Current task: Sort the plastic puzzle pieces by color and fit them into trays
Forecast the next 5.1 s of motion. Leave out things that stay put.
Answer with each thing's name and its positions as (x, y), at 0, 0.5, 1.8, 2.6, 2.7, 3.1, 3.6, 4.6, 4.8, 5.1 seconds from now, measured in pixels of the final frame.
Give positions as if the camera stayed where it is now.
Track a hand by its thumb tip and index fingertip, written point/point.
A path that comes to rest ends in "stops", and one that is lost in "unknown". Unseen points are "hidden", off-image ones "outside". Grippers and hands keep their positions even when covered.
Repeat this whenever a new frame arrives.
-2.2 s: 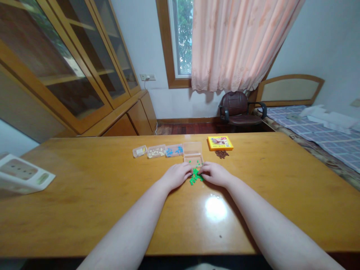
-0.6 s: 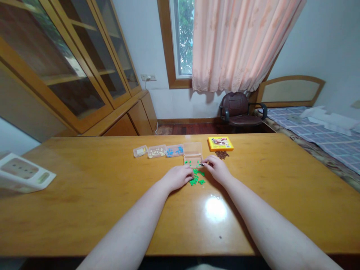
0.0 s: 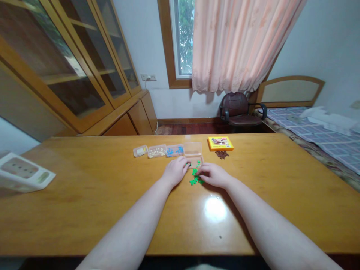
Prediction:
left hand: (189, 166)/(190, 165) (193, 178)/(195, 178) (191, 176)/(193, 176) (190, 170)/(192, 168) (192, 175)/(193, 175) (193, 182)/(193, 180) (193, 182)/(194, 181) (191, 175)/(192, 174) (192, 177)/(193, 177) (192, 176)/(192, 177)
right hand: (202, 177)/(197, 177) (201, 179)/(196, 179) (200, 179)/(196, 180) (201, 176)/(198, 176) (201, 177)/(198, 177) (201, 175)/(199, 177) (204, 164)/(204, 166) (202, 186)/(200, 184) (202, 189)/(200, 187) (202, 187)/(200, 188)

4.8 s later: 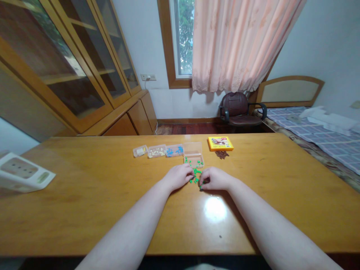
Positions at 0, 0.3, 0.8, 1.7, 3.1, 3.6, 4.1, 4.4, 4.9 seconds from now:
left hand: (192, 177)/(193, 177) (192, 176)/(192, 177) (187, 165)/(189, 164) (194, 179)/(194, 179) (195, 184)/(194, 178) (195, 181)/(194, 181) (186, 162)/(186, 161) (189, 169)/(191, 166) (191, 174)/(195, 172)
right hand: (202, 189)/(199, 187) (202, 187)/(200, 187) (202, 170)/(202, 170) (204, 164)/(202, 163) (206, 173)/(204, 174) (207, 172)/(206, 173) (206, 174)/(204, 175) (206, 173)/(204, 175) (203, 167)/(199, 166)

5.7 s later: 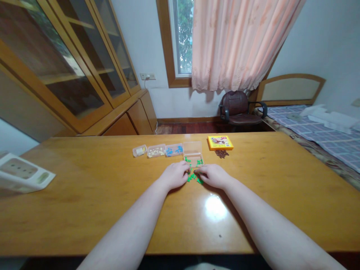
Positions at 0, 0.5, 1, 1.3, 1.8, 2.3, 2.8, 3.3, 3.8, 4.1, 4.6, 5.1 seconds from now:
small green plastic puzzle piece: hidden hidden hidden (198, 169) (202, 158) (208, 155) (210, 159) (199, 160) hidden hidden hidden hidden
small green plastic puzzle piece: hidden hidden hidden hidden hidden hidden hidden hidden (188, 192) (188, 192) (188, 190) (201, 160)
left hand: (186, 174)/(190, 174) (188, 173)/(187, 174) (184, 174)/(187, 173) (185, 174)/(186, 174) (187, 164)/(188, 164) (185, 161)/(186, 161) (189, 171)/(192, 169) (188, 173)/(190, 174) (186, 173)/(188, 173) (186, 174)/(186, 174) (186, 166)/(187, 165) (186, 177)/(191, 176)
right hand: (200, 176)/(194, 174) (200, 175)/(195, 176) (200, 175)/(197, 176) (201, 170)/(199, 170) (205, 161)/(203, 158) (211, 157)/(210, 154) (211, 161)/(209, 161) (203, 164)/(200, 162) (196, 188)/(192, 185) (193, 191)/(191, 194) (191, 192)/(189, 193) (203, 162)/(200, 160)

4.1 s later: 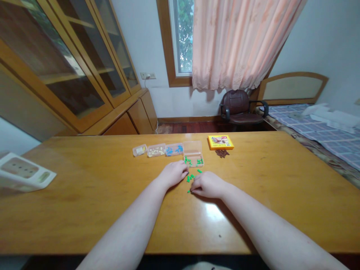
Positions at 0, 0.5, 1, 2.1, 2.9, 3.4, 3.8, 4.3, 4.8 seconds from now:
small green plastic puzzle piece: (188, 192) (188, 190) (201, 159) hidden hidden hidden hidden hidden hidden
left hand: (186, 173)/(186, 174) (186, 165)/(188, 164) (186, 177)/(191, 176) (189, 177)/(189, 177) (187, 177)/(190, 177) (187, 177)/(189, 177) (187, 166)/(190, 163) (189, 177)/(188, 175) (188, 180)/(188, 179)
right hand: (193, 191)/(191, 193) (191, 191)/(189, 193) (203, 161)/(200, 159) (200, 172)/(201, 174) (200, 173)/(201, 174) (200, 173)/(200, 174) (200, 173)/(200, 175) (202, 166)/(202, 167) (202, 169)/(200, 168)

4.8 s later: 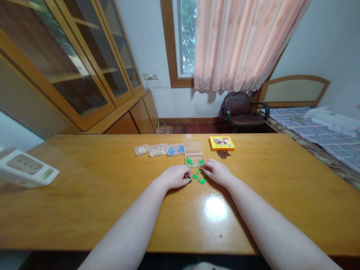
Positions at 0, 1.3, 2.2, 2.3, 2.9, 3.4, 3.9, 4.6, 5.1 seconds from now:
left hand: (189, 180)/(190, 179) (190, 166)/(192, 164) (192, 175)/(192, 176) (192, 175)/(191, 176) (192, 173)/(190, 175) (190, 175)/(190, 175) (191, 178)/(190, 176) (190, 173)/(189, 176) (191, 170)/(191, 171)
right hand: (203, 170)/(201, 169) (207, 175)/(204, 173) (206, 167)/(206, 167) (206, 162)/(205, 162) (196, 177)/(197, 178) (199, 174)/(199, 175) (200, 174)/(201, 176) (204, 174)/(203, 177) (203, 175)/(202, 174)

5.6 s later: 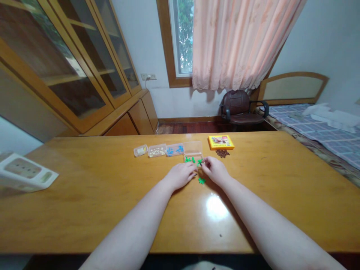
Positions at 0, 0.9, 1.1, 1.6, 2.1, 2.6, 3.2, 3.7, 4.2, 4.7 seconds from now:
small green plastic puzzle piece: hidden hidden hidden (210, 178) (210, 178) (210, 178) (210, 178) (208, 178) (203, 161) (202, 160)
small green plastic puzzle piece: hidden (203, 184) (203, 184) (203, 184) (202, 185) (200, 183) (194, 165) hidden hidden hidden
left hand: (195, 175)/(197, 173) (194, 174)/(194, 174) (190, 167)/(191, 163) (200, 186)/(204, 183) (201, 186)/(201, 184) (199, 183)/(200, 183) (194, 167)/(195, 165) (191, 170)/(191, 169) (189, 176)/(188, 176) (185, 172)/(186, 174)
right hand: (202, 165)/(201, 164) (203, 178)/(201, 180) (203, 173)/(202, 175) (206, 169)/(205, 170) (208, 182)/(204, 182) (203, 170)/(203, 172) (207, 168)/(211, 172) (211, 178)/(210, 178) (203, 161)/(202, 158) (204, 161)/(203, 162)

